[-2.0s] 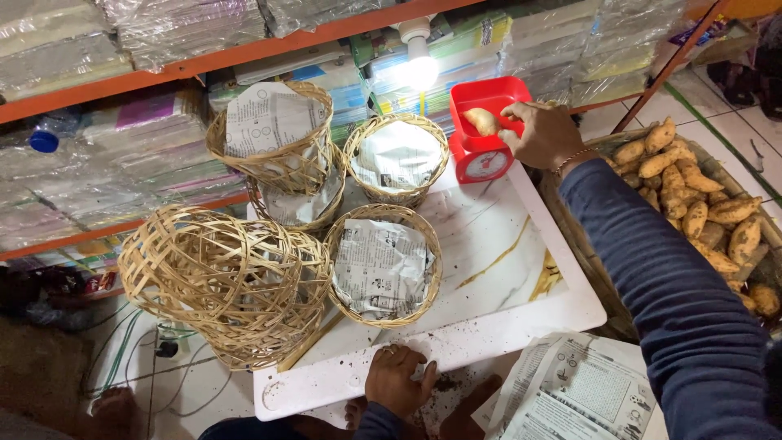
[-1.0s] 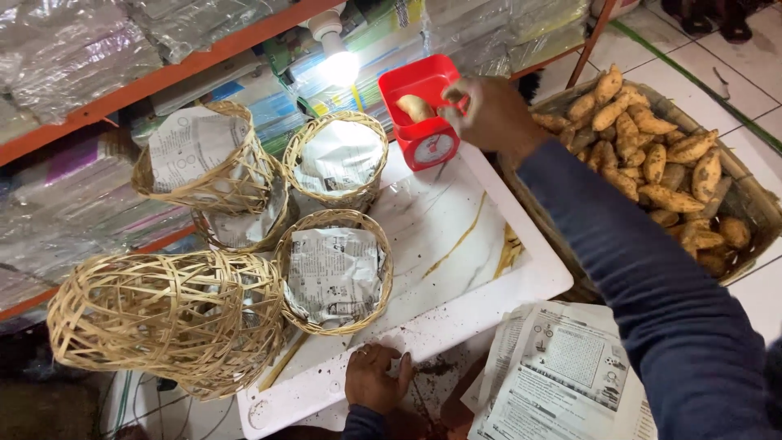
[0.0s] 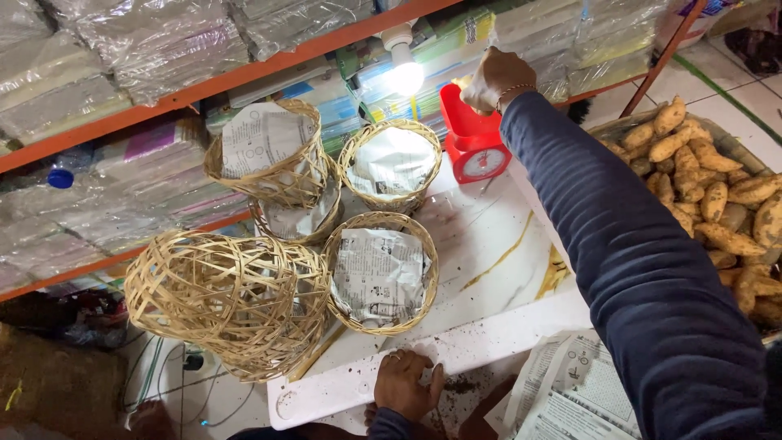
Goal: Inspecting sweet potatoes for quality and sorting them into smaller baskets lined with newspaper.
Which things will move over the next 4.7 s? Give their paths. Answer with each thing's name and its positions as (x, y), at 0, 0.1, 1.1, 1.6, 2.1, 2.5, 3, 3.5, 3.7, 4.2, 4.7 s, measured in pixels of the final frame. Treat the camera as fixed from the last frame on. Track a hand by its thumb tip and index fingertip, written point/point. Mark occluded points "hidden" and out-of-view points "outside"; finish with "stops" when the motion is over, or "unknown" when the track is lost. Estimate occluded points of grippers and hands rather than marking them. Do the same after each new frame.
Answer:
small pale sweet potato: (469, 86) (470, 87) (461, 113) (467, 125) stops
curved orange sweet potato: (729, 238) (729, 238) (729, 238) (729, 238) (729, 238) (729, 238) (733, 234) (736, 230) (717, 226) (759, 235) (680, 296)
left hand: (441, 364)/(429, 368) (442, 365)/(430, 367) (440, 365)/(427, 367) (443, 365)/(431, 369) (474, 368)/(465, 377) (543, 347)/(530, 347) (542, 346)/(528, 346) (542, 347)/(529, 345) (541, 348)/(525, 347) (537, 348)/(527, 350) (543, 354)/(536, 346)
right hand: (472, 94)/(491, 71) (475, 100)/(492, 76) (447, 108)/(466, 108) (503, 239)/(545, 245) (703, 327)/(702, 329) (678, 277)/(669, 270) (704, 242)/(737, 217) (729, 246)/(755, 234) (722, 244)/(745, 232) (762, 246)/(778, 232) (674, 299)/(695, 261)

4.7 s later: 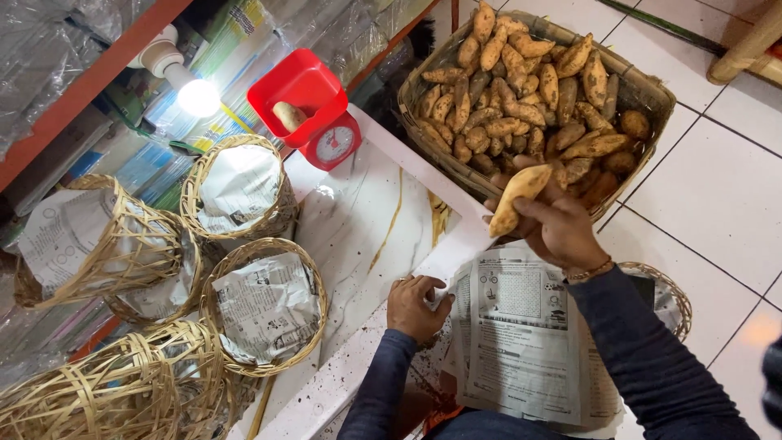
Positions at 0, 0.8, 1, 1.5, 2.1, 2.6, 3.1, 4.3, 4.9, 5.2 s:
curved orange sweet potato: (518, 198) (424, 300) (432, 307) (424, 321) (411, 322) (420, 322) (425, 329) (408, 352) (412, 351) (411, 340)
left hand: (452, 295)/(443, 291) (440, 322)/(449, 319) (446, 330)/(449, 335) (440, 344)/(436, 299) (427, 343)/(422, 299) (437, 345)/(440, 321) (444, 353)/(440, 321) (426, 365)/(427, 325) (431, 363)/(438, 340) (425, 358)/(436, 341)
right hand: (516, 202)/(519, 160) (415, 302)/(400, 266) (422, 293)/(415, 285) (463, 286)/(479, 295) (454, 290)/(471, 276) (458, 294)/(474, 285) (435, 332)/(426, 266) (419, 318)/(395, 328) (422, 316)/(412, 319) (401, 324)/(388, 298)

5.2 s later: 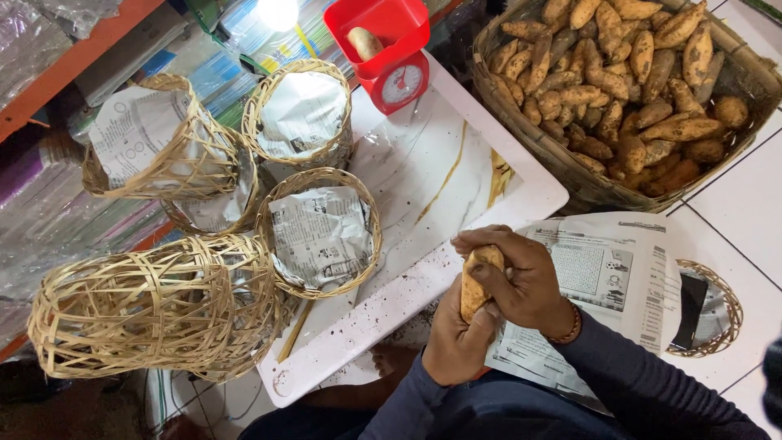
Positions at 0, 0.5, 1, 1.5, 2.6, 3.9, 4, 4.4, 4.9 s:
curved orange sweet potato: (480, 281) (465, 284) (473, 282) (467, 276) (487, 320) (429, 280) (427, 282) (414, 300) (419, 300)
left hand: (488, 304)/(500, 289) (475, 301)/(487, 276) (493, 303)/(472, 250) (483, 298)/(466, 248) (478, 347)/(509, 342) (443, 297)/(422, 261) (425, 288)/(420, 261) (405, 293)/(409, 265) (402, 307)/(410, 261)
right hand: (473, 263)/(461, 236) (470, 261)/(465, 250) (494, 215)/(465, 264) (487, 212)/(453, 245) (479, 336)/(469, 328) (461, 297)/(440, 278) (459, 287)/(431, 273) (439, 319)/(413, 311) (447, 326)/(417, 311)

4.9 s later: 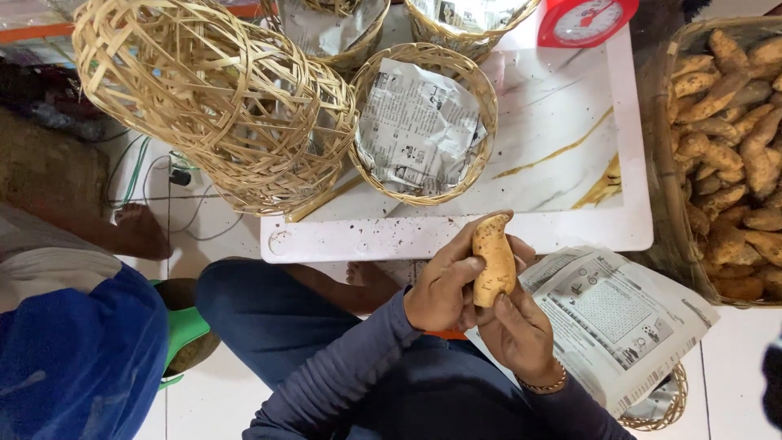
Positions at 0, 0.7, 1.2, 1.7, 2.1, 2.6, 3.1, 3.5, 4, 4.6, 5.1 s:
curved orange sweet potato: (492, 259) (500, 266) (503, 262) (492, 276) (493, 276) (524, 267) (530, 252) (509, 252) (514, 258) (510, 262) (519, 259)
left hand: (480, 257)/(510, 217) (489, 246)/(526, 234) (498, 257)/(522, 223) (486, 226)/(519, 260) (500, 238)/(513, 254) (538, 274)/(564, 235) (528, 272)/(550, 222) (510, 244)/(531, 244) (519, 250)/(540, 234) (501, 262)/(542, 226) (525, 254)/(530, 232)
right hand: (502, 298)/(476, 265) (504, 309)/(481, 285) (511, 302)/(485, 309) (483, 313)/(484, 266) (469, 313)/(513, 255) (538, 301)/(525, 255) (530, 286)/(535, 245) (525, 290)/(520, 249) (526, 293)/(524, 245) (517, 295)/(521, 244) (514, 290)/(503, 249)

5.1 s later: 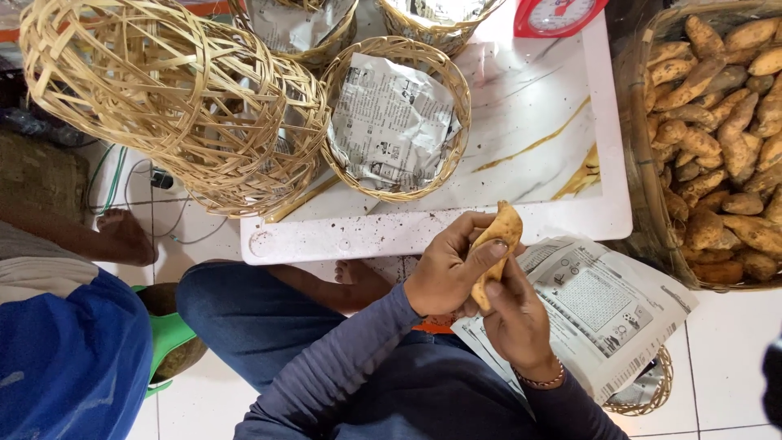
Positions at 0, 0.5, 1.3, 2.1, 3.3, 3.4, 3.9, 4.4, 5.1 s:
curved orange sweet potato: (496, 253) (498, 263) (505, 249) outside outside stops
left hand: (499, 248)/(505, 226) (512, 248)/(518, 248) (524, 263)/(541, 236) (472, 245)/(470, 232) (483, 243)/(480, 228) (485, 240)/(484, 229) (488, 241)/(484, 235) stops
right hand: (491, 284)/(481, 243) (485, 288)/(471, 266) (502, 266)/(480, 281) outside outside outside/(714, 43) (781, 295)/outside (772, 272)/outside (764, 233)/outside

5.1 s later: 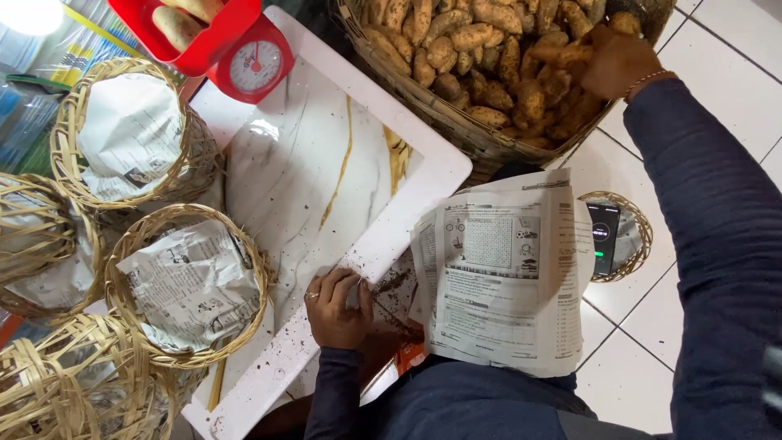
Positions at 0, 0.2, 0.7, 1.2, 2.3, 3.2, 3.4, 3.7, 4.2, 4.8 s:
long tapered sweet potato: (568, 55) (586, 44) (473, 245) (443, 287) (435, 299) (434, 300) (434, 296) (432, 299) (429, 300) (396, 303)
left hand: (364, 279)/(359, 278) (365, 278)/(359, 278) (435, 311)/(419, 254) (445, 315)/(426, 280) (446, 325)/(432, 297) (448, 324)/(426, 288) (442, 322)/(425, 288) (445, 321)/(426, 286) (442, 325)/(425, 290) (403, 334)/(387, 268)
right hand: (569, 66)/(593, 43) (577, 60)/(597, 33) (485, 242)/(479, 224) (430, 277)/(430, 258) (441, 314)/(409, 270) (439, 267)/(415, 282) (441, 313)/(408, 274) (448, 268)/(413, 282) (450, 260)/(405, 281) (406, 316)/(362, 274)

